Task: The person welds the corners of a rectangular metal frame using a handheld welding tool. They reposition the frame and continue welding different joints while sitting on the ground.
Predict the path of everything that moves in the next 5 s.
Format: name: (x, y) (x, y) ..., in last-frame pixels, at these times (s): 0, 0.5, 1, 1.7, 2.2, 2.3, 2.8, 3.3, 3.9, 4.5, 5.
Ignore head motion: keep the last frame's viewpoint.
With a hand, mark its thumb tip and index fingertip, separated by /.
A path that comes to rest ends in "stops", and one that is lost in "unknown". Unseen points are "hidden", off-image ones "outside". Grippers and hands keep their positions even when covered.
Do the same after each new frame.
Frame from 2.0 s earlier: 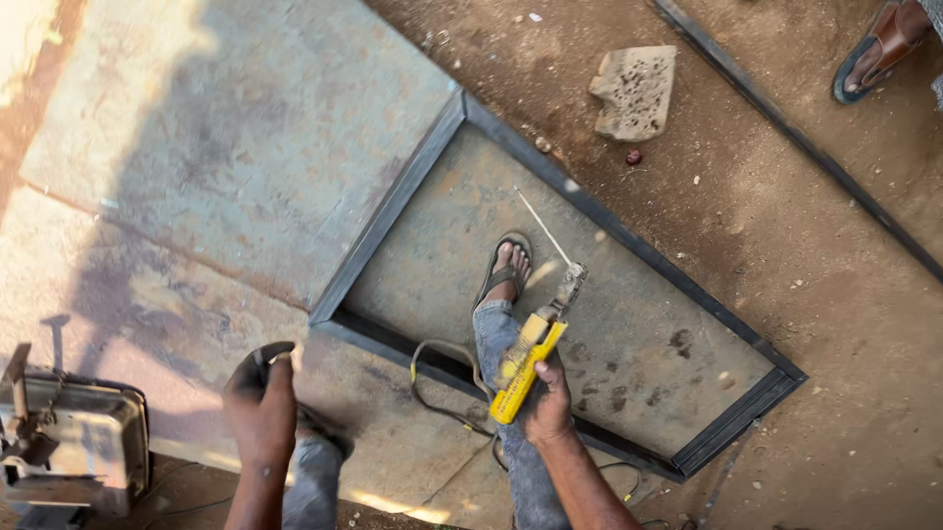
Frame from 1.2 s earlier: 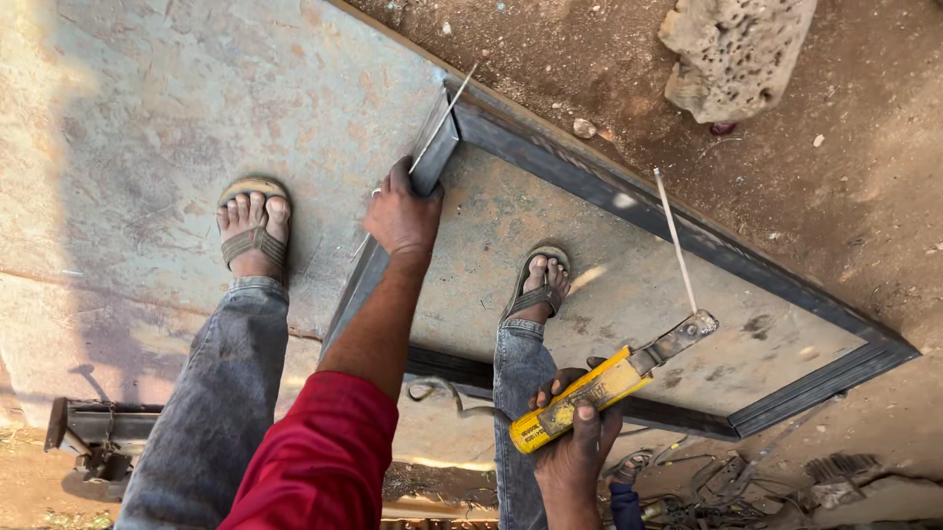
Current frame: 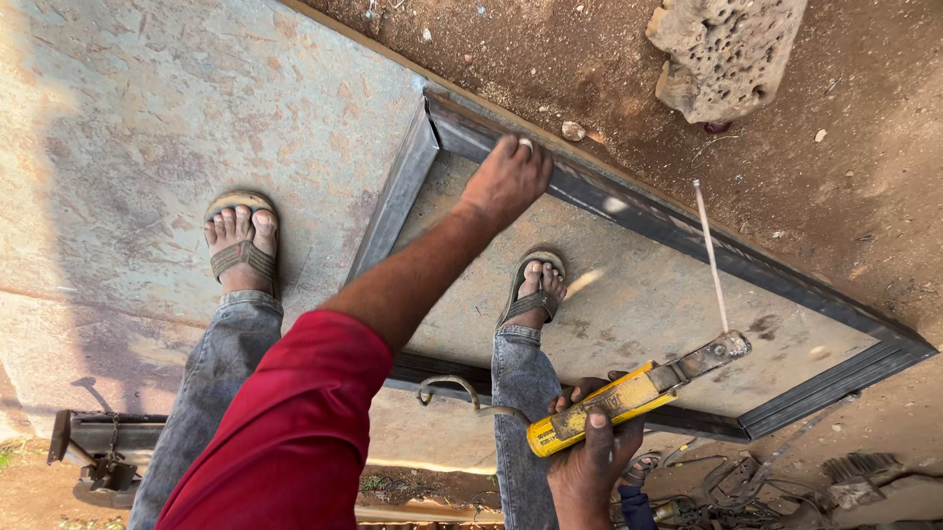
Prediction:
yellow welding electrode holder: (626, 396) (630, 399) (631, 400) (601, 402) (595, 405) (593, 405) (601, 407) (625, 353) (619, 284) (607, 348) (566, 324)
rectangular metal frame: (670, 228) (670, 229) (669, 231) (643, 229) (643, 234) (644, 234) (645, 231) (683, 237) (689, 260) (650, 267) (658, 255)
thin metal filler rod: (467, 170) (525, 170) (521, 172) (407, 194) (408, 197) (407, 196) (406, 193) (418, 182) (413, 172) (412, 181) (411, 182)
left hand: (511, 183)/(536, 152) (519, 171)/(522, 151) (504, 166)/(533, 133) (414, 213)/(383, 184) (415, 212)/(382, 184) (415, 211)/(382, 183) (427, 201)/(381, 169) (424, 187)/(392, 158) (427, 186)/(390, 155) (428, 199)/(390, 159) (430, 195)/(392, 153)
right hand: (594, 407)/(611, 375) (598, 414)/(614, 378) (596, 419)/(613, 381) (565, 419)/(590, 380) (555, 421)/(583, 385) (554, 422)/(583, 386) (561, 425)/(587, 386) (593, 377)/(621, 327) (606, 328)/(641, 278) (575, 324)/(607, 334) (539, 226)/(563, 180)

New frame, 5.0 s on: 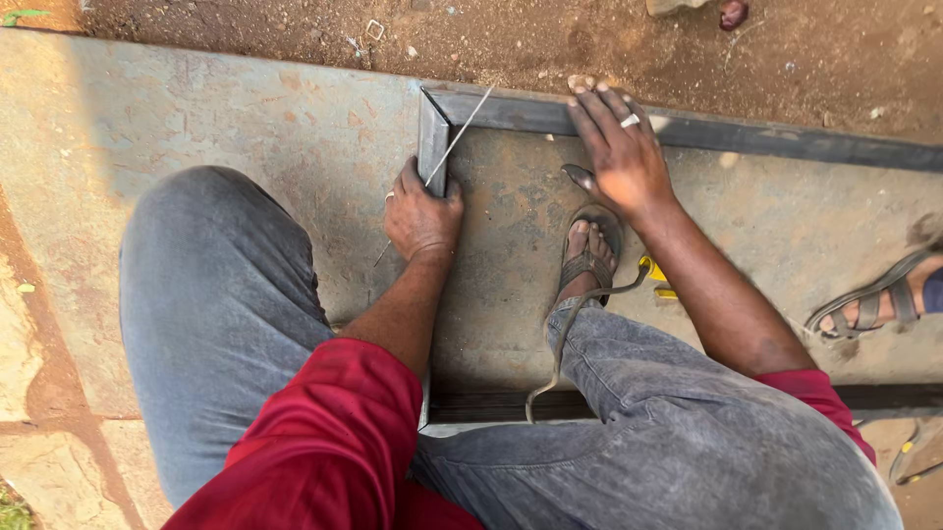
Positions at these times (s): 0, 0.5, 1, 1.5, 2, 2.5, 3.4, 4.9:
yellow welding electrode holder: (654, 272) (654, 272) (654, 272) (687, 286) (713, 280) (731, 268) (588, 234) (555, 211)
thin metal filler rod: (433, 175) (436, 178) (436, 176) (443, 181) (519, 162) (490, 175) (497, 181) (488, 168)
left hand: (455, 181)/(407, 154) (456, 184)/(408, 159) (457, 189)/(407, 162) (462, 177)/(405, 146) (517, 217)/(524, 205) (516, 202)/(514, 193) (522, 197)/(519, 191) (522, 195)/(521, 186)
right hand: (577, 173)/(578, 103) (546, 142)/(557, 104) (551, 157)/(573, 92) (696, 277)/(685, 285) (709, 269)/(705, 273) (696, 294)/(719, 250) (565, 292)/(608, 195) (544, 278)/(573, 176)

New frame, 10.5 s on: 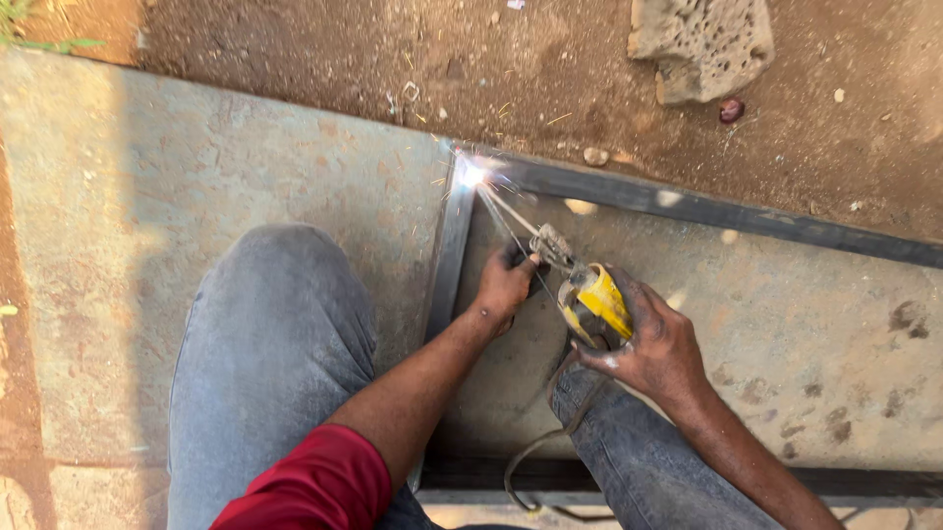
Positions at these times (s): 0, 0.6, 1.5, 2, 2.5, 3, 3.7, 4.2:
yellow welding electrode holder: (591, 299) (592, 298) (751, 385) (712, 338) (674, 336) stops
thin metal filler rod: (520, 247) (525, 247) (562, 254) stops
left hand: (538, 259)/(541, 251) (537, 258)/(540, 251) (510, 304)/(467, 266) (467, 269)/(433, 245) stops
right hand: (578, 353)/(610, 268) (574, 355)/(611, 270) (732, 375)/(757, 385) (679, 328)/(730, 345) (602, 224)/(610, 180) (607, 216)/(608, 182) stops

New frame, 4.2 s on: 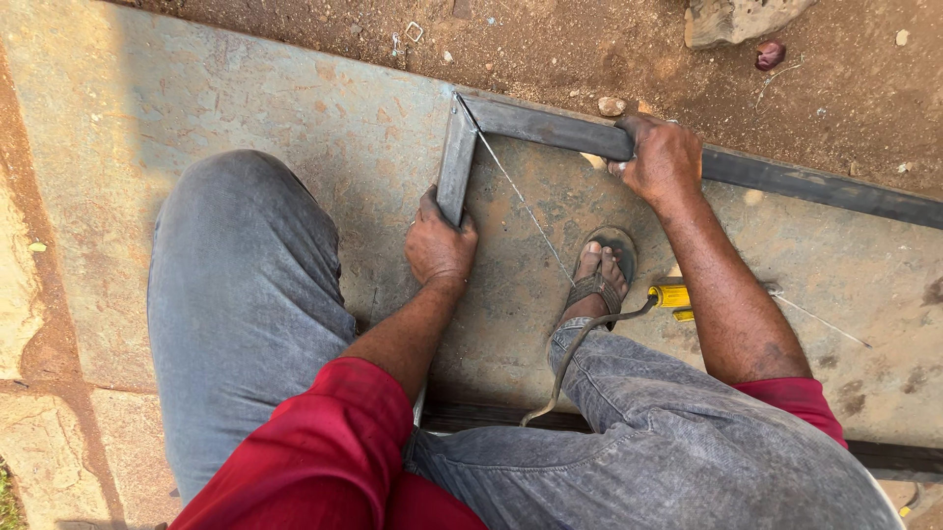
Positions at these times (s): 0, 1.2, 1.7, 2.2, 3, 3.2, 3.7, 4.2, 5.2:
yellow welding electrode holder: (676, 296) (708, 304) (711, 293) (804, 334) (614, 238) (591, 229) (561, 224) (696, 189) (869, 255)
rectangular metal frame: (747, 172) (760, 182) (753, 174) (752, 168) (735, 167) (734, 165) (733, 163) (787, 164) (746, 173)
left hand: (467, 217)/(430, 190) (559, 256)/(589, 218) (596, 141)/(606, 126) (589, 146)/(606, 133) (594, 143)/(600, 135) (593, 136)/(600, 130) (581, 153)/(592, 136) (592, 131)/(603, 118) (582, 145)/(594, 133)
right hand: (620, 162)/(619, 127) (718, 309)/(729, 329) (693, 277)/(705, 291) (785, 339)/(781, 332) (577, 314)/(619, 218) (556, 304)/(591, 213) (530, 291)/(569, 212) (621, 256)/(687, 180) (809, 291)/(843, 233)

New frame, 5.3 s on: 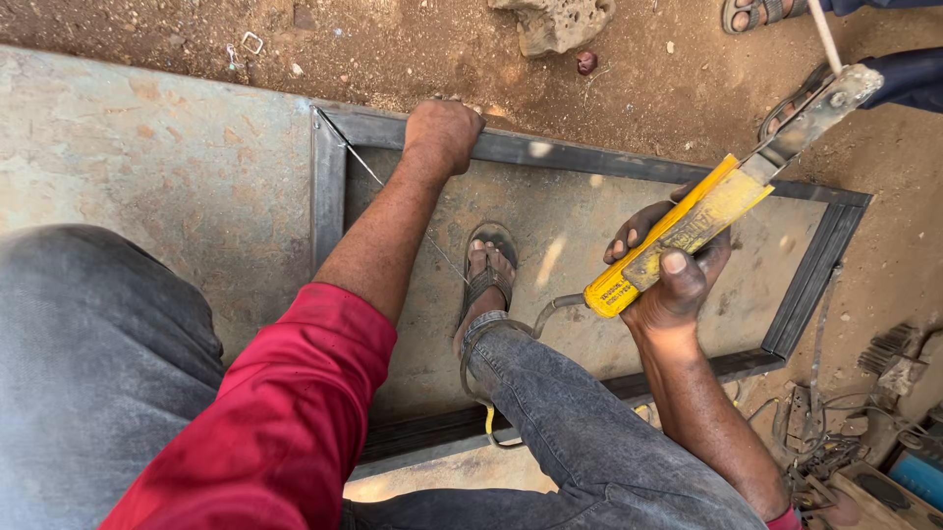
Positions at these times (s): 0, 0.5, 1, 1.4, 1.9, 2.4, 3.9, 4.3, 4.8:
yellow welding electrode holder: (707, 216) (534, 215) (457, 220) (455, 223) (447, 221) (447, 222) (449, 222) (489, 229) (482, 245)
left hand: (454, 147)/(461, 133) (466, 149)/(471, 120) (473, 146)/(473, 121) (472, 145)/(471, 127) (469, 150)/(469, 129) (470, 142)/(468, 134) (475, 149)/(472, 128) (480, 158)/(481, 142) (473, 145)/(471, 126)
right hand: (667, 247)/(674, 194) (497, 289)/(528, 194) (439, 286)/(468, 206) (440, 290)/(471, 209) (437, 290)/(462, 208) (435, 289)/(463, 203) (436, 289)/(464, 202) (468, 295)/(496, 221) (464, 306)/(493, 237)

